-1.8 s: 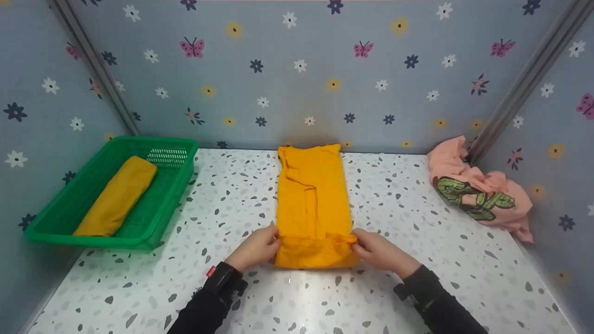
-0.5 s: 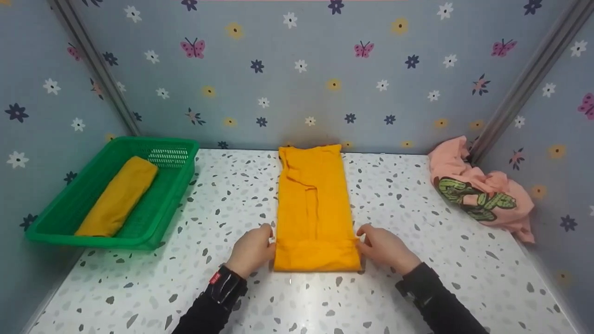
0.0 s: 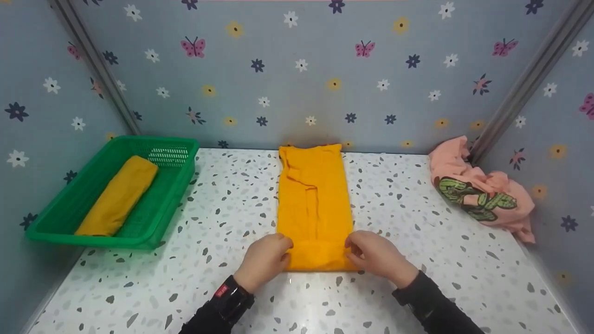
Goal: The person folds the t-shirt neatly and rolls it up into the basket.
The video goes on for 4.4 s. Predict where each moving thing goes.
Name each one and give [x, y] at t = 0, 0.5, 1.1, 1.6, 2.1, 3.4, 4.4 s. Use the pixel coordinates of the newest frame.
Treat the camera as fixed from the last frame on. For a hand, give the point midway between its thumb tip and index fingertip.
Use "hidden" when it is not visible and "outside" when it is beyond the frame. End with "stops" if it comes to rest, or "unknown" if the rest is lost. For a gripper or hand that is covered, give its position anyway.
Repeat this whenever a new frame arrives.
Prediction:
left hand: [282, 247] [282, 256] [280, 254] [282, 257] [279, 259] [280, 240] [279, 238]
right hand: [340, 247] [336, 260] [338, 254] [340, 257] [342, 258] [340, 239] [326, 251]

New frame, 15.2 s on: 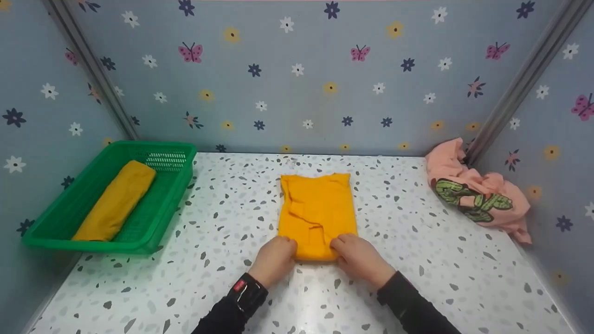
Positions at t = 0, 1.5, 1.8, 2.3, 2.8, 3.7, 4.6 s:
left hand: [283, 251] [287, 238] [288, 237] [287, 237] [284, 237] [287, 241] [285, 249]
right hand: [329, 248] [330, 237] [329, 236] [323, 242] [325, 244] [325, 242] [328, 245]

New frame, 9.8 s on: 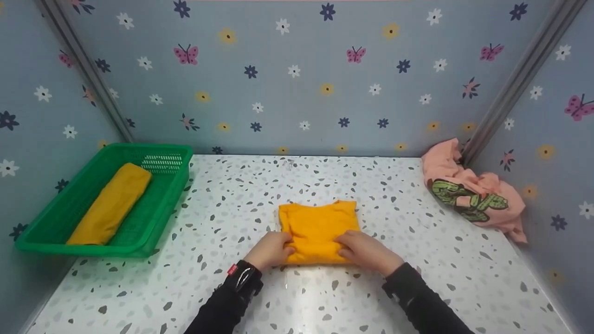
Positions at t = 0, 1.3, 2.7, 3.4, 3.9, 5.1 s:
left hand: [286, 245] [287, 242] [286, 248] [288, 246] [289, 238] [288, 233]

